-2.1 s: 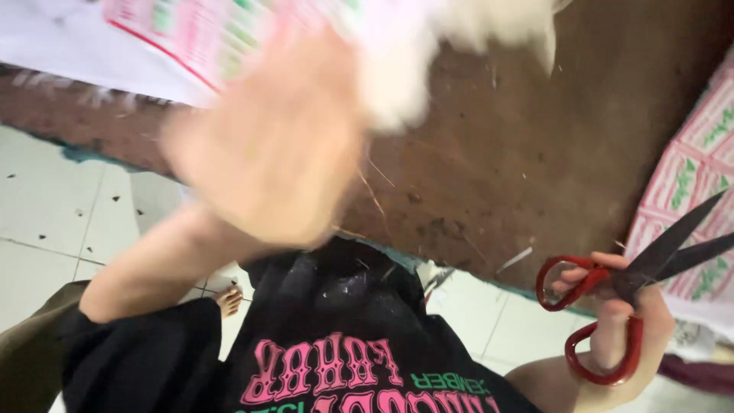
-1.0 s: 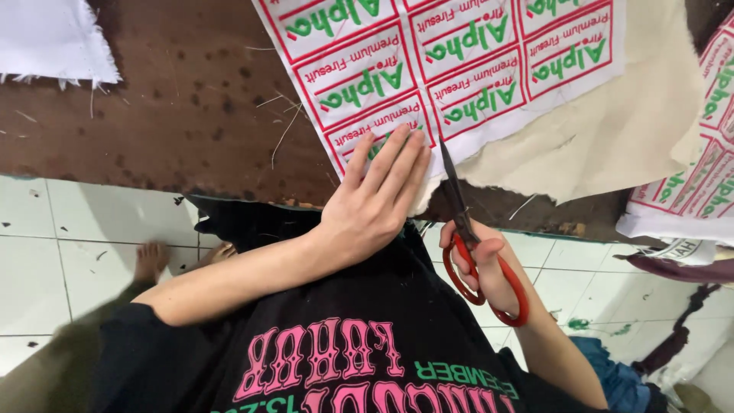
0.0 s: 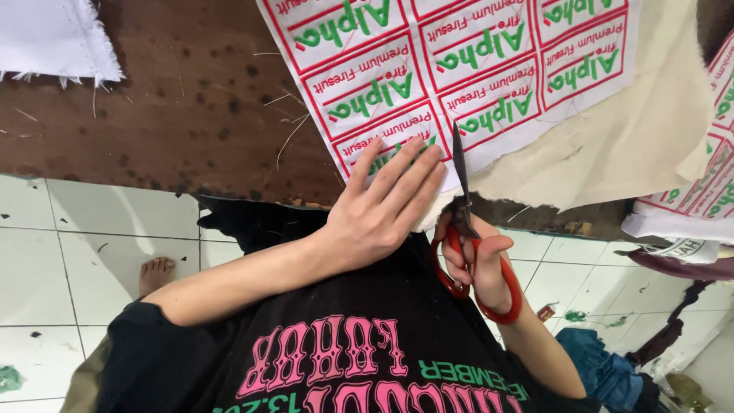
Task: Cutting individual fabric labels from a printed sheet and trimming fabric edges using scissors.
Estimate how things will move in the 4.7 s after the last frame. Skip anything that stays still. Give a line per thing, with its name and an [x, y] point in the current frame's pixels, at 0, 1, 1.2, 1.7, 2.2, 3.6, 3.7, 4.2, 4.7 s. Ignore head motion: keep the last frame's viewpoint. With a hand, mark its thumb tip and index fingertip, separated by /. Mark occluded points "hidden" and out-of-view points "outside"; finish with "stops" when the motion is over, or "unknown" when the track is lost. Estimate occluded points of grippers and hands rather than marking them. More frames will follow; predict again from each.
red-handled scissors: [468, 229] [481, 223] [484, 219] [482, 216] [490, 217] [514, 194] [512, 197] [503, 201] [495, 201]
printed label sheet: [464, 75] [466, 84] [468, 88] [466, 89] [473, 95] [513, 58] [513, 57] [512, 67] [506, 66]
left hand: [431, 196]/[444, 168] [418, 209]/[446, 175] [428, 218]/[452, 188] [426, 235]/[453, 202] [408, 195]/[443, 162] [418, 68]/[417, 58] [412, 72]/[415, 62] [411, 85]/[421, 70] [407, 97]/[421, 80]
right hand: [507, 244]/[437, 239] [511, 235]/[455, 239] [515, 233]/[457, 235] [509, 223]/[459, 233] [524, 224]/[472, 247] [559, 231]/[439, 169] [551, 229]/[433, 169] [540, 229]/[431, 163] [527, 232]/[424, 158]

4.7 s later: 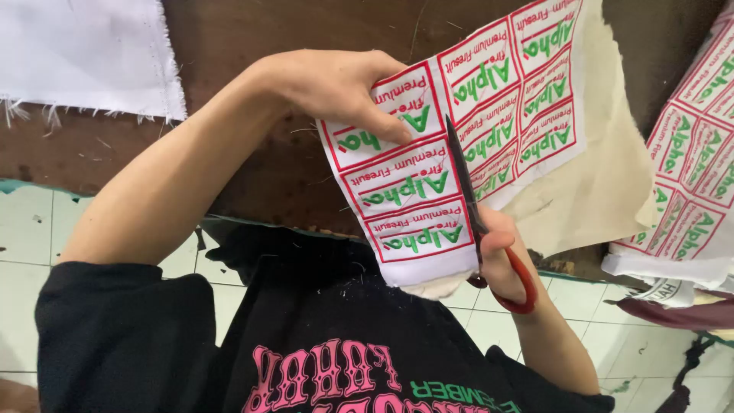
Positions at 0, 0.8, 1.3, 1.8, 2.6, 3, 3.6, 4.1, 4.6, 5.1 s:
red-handled scissors: [478, 223] [471, 212] [466, 206] [460, 197] [451, 178] [480, 172] [526, 213] [533, 221] [531, 295] [535, 331]
printed label sheet: [482, 126] [481, 130] [494, 120] [496, 113] [503, 113] [503, 113] [503, 113] [526, 124] [502, 140] [550, 160]
three-label fabric strip: hidden hidden [391, 188] [385, 188] [377, 186] [356, 189] [262, 93] [240, 68] stops
left hand: [408, 143]/[418, 133] [403, 153]/[414, 142] [417, 138]/[415, 140] [414, 144]/[410, 146] [406, 146]/[397, 148] [385, 133]/[391, 129] [295, 40]/[266, 52] [433, 99]/[415, 80] [423, 245]/[385, 231] [567, 291]/[550, 265]
right hand: [502, 236]/[420, 194] [491, 226]/[429, 202] [494, 218]/[453, 227] [483, 205]/[440, 213] [483, 180]/[423, 191] [532, 169]/[448, 188] [506, 219]/[525, 212] [516, 229]/[528, 220] [586, 322]/[490, 285] [569, 348]/[498, 320]

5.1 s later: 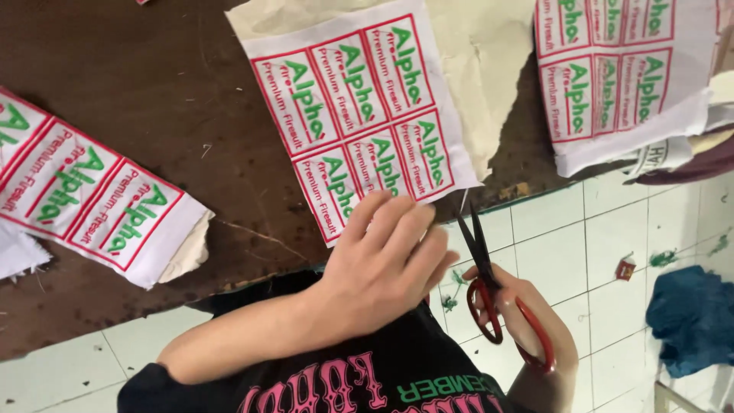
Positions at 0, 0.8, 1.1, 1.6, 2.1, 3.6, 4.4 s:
red-handled scissors: [487, 280] [474, 241] [460, 232] [450, 239] [450, 246] [459, 240] [457, 234]
printed label sheet: [358, 132] [348, 110] [337, 106] [337, 126] stops
left hand: [454, 248]/[432, 227] [434, 184]/[436, 228] [420, 168]/[423, 196] [423, 184]/[428, 202] [433, 182]/[434, 192] [442, 195]/[433, 175] [436, 193]/[390, 169]
right hand: [512, 290]/[460, 280] [536, 243]/[437, 252] [521, 269]/[418, 226] [482, 267]/[420, 247] [481, 264]/[418, 253] [495, 247]/[433, 256] [484, 241]/[432, 250]

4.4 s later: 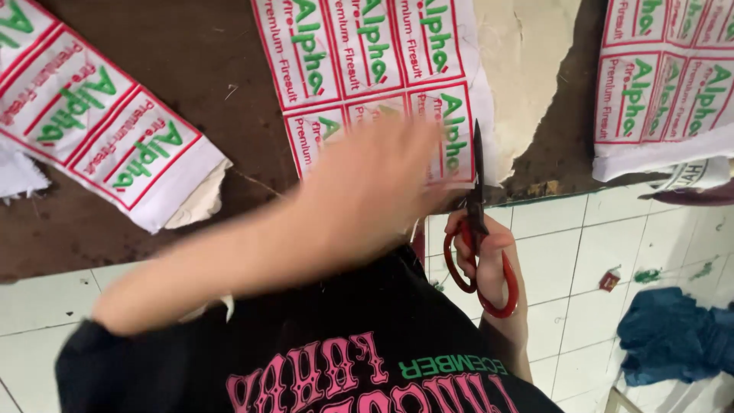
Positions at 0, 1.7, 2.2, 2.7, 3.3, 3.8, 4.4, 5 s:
red-handled scissors: [477, 225] [476, 236] [484, 235] [479, 240] [480, 232] stops
printed label sheet: [378, 98] hidden hidden [365, 151] [367, 155] [365, 155] [360, 157] [354, 163]
right hand: [508, 237]/[446, 237] [500, 286]/[443, 235] [499, 290]/[453, 246] [510, 287]/[465, 264] [489, 266]/[462, 247] [500, 268]/[461, 250] [507, 279]/[439, 240] [525, 272]/[466, 259]

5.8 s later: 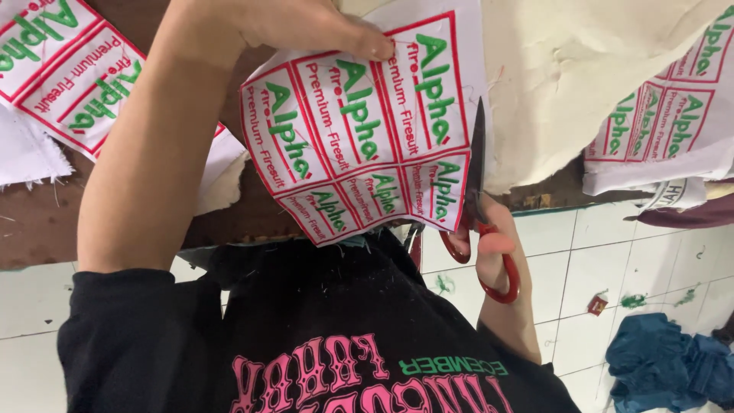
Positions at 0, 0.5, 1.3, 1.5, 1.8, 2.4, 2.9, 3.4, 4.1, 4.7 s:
red-handled scissors: [477, 209] [474, 202] [482, 196] [484, 192] [491, 189] [490, 172] [497, 157] [500, 134] [495, 100] [490, 70]
printed label sheet: [369, 163] [366, 167] [370, 179] [369, 179] [376, 185] [377, 183] [383, 181] [388, 178] [391, 173] [380, 169]
cream backing scrap: hidden hidden hidden hidden hidden [596, 103] [586, 72] [590, 66] [553, 27] [544, 39]
left hand: [383, 54]/[368, 71] [388, 58]/[373, 73] [402, 85]/[397, 89] [401, 83]/[399, 87] [416, 104]/[400, 110] [441, 85]/[436, 82] [461, 63]/[465, 43] [471, 14]/[466, 6] [442, 7]/outside [425, 10]/[431, 0]
right hand: [504, 244]/[460, 237] [493, 235]/[463, 227] [503, 230]/[446, 201] [491, 219]/[470, 212] [505, 214]/[457, 208] [497, 200]/[452, 151] [505, 179]/[458, 172] [517, 153]/[453, 152] [531, 119]/[444, 95] [532, 48]/[474, 116]

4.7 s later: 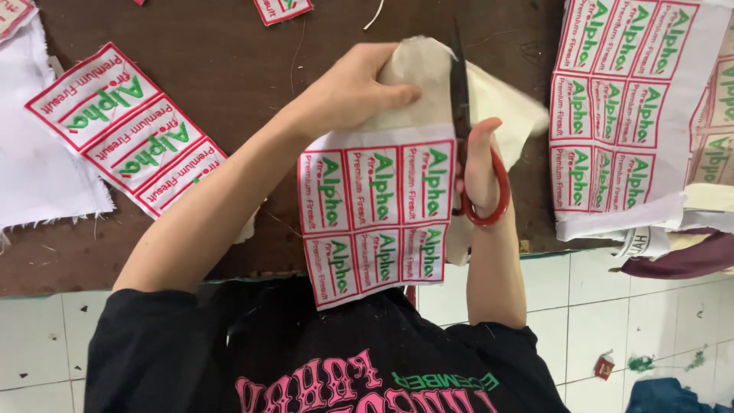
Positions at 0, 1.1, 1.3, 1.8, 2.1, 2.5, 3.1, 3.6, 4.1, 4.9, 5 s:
red-handled scissors: [466, 135] [619, 280] [598, 270] [494, 254] [493, 252] [492, 230] [490, 224] [490, 223] [487, 229] [480, 228] [480, 227]
printed label sheet: [378, 212] [345, 194] [345, 194] [353, 179] [353, 174] [353, 173] [351, 168] stops
cream backing scrap: [505, 115] [505, 251] [508, 286] hidden hidden hidden hidden hidden hidden hidden hidden
left hand: [414, 92]/[418, 86] [467, 275]/[503, 236] [465, 328]/[508, 277] [384, 191]/[404, 161] [409, 214]/[409, 158] [405, 218]/[414, 161] [404, 217]/[413, 163] [402, 219]/[412, 164] [434, 225]/[414, 170] [430, 202]/[426, 213] [431, 205]/[427, 211]
right hand: [494, 121]/[456, 171] [647, 306]/[576, 259] [631, 303]/[564, 252] [513, 260]/[475, 271] [514, 248]/[475, 271] [508, 220]/[474, 252] [508, 215]/[476, 248] [504, 211]/[483, 251] [497, 215]/[476, 252] [488, 215]/[475, 252] [485, 210]/[477, 255]

